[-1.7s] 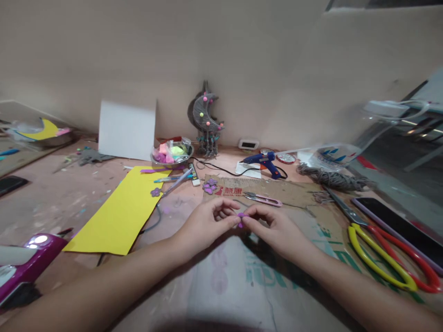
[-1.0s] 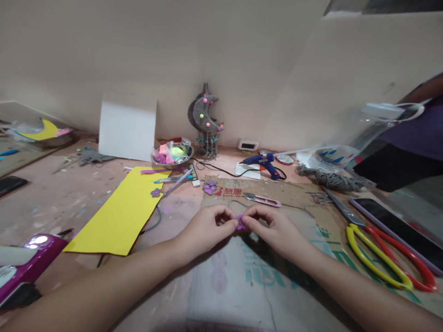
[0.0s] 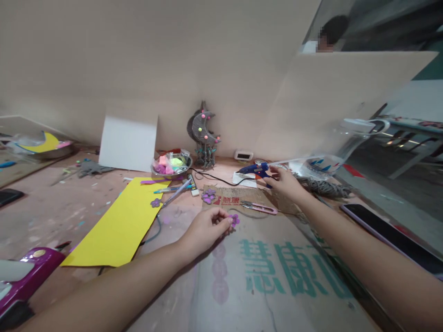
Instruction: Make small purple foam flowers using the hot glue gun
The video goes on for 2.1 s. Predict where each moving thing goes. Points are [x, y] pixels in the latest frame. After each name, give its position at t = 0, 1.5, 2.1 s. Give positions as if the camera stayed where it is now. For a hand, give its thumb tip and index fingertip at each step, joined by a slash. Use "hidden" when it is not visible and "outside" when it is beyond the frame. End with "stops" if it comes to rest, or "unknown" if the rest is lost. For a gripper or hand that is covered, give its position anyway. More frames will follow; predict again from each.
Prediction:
blue hot glue gun: [259, 171] hidden [269, 225]

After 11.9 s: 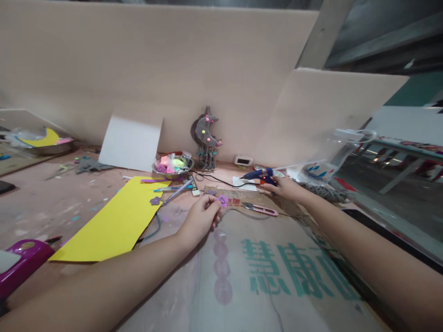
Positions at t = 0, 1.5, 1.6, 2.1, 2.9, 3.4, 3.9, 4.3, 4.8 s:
small purple foam flower: [224, 200] [236, 217] [235, 218] [237, 222] [236, 226] [237, 227] [238, 226] stops
gray yarn strand: hidden [243, 207] [241, 208] [242, 212] hidden hidden [239, 216] stops
left hand: [222, 203]/[219, 207] [231, 217]/[232, 224] [231, 218]/[232, 224] [232, 223]/[233, 228] [232, 225]/[233, 231] [232, 227]/[233, 232] [234, 224]/[234, 230] [234, 216]/[235, 222] [233, 220]/[235, 224]
right hand: [263, 186]/[268, 183] [248, 207]/[243, 207] [249, 208]/[242, 208] [249, 216]/[240, 221] [246, 220]/[237, 222] [246, 220]/[237, 223] [243, 227]/[235, 210] [242, 224]/[234, 208] [240, 225]/[233, 209]

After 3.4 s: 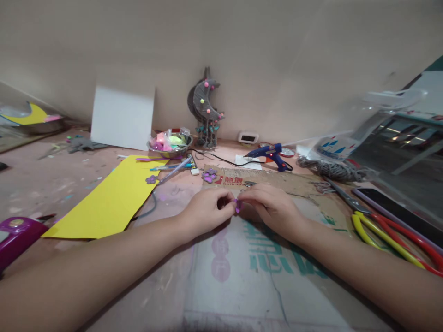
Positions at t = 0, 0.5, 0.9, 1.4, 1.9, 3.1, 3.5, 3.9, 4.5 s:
small purple foam flower: [238, 206] [239, 204] [238, 201] [237, 202] [239, 205] [237, 196] [238, 198] [239, 198] [239, 203]
left hand: [233, 206]/[234, 211] [235, 203]/[236, 209] [235, 194]/[237, 200] [234, 198]/[237, 203] [235, 199]/[239, 205] [232, 193]/[236, 197] [234, 193]/[237, 198] [235, 196]/[238, 201] [239, 198]/[240, 196]
right hand: [249, 198]/[239, 202] [245, 205]/[237, 188] [245, 203]/[236, 185] [242, 203]/[235, 187] [249, 195]/[242, 186] [245, 197]/[237, 183] [245, 192]/[239, 196] [242, 195]/[243, 202] [241, 195]/[243, 201]

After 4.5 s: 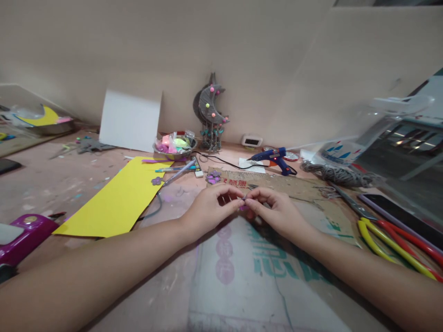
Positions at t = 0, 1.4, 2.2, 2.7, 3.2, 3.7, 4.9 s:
left hand: [244, 201]/[245, 199] [241, 201]/[242, 208] [240, 199]/[240, 206] [241, 195]/[241, 202] [241, 200]/[241, 206] stops

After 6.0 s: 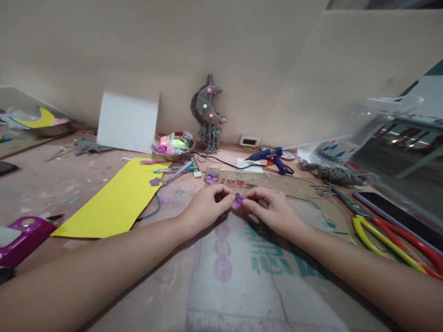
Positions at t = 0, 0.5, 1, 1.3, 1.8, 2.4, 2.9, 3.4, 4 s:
small purple foam flower: [239, 199] [240, 198] [234, 191] [237, 192] [240, 195] [232, 185] [239, 193] [240, 198] [241, 201]
left hand: [235, 196]/[235, 202] [238, 198]/[236, 202] [232, 188]/[231, 195] [234, 190]/[233, 195] [238, 194]/[236, 200] [230, 184]/[227, 191] [237, 194]/[234, 196] [238, 200]/[234, 202] [239, 199]/[241, 201]
right hand: [243, 200]/[242, 204] [244, 198]/[243, 204] [249, 197]/[251, 209] [240, 203]/[239, 203] [237, 205]/[238, 211] [249, 236]/[242, 232] [245, 197]/[243, 178] [249, 194]/[246, 196] [245, 197]/[244, 203]

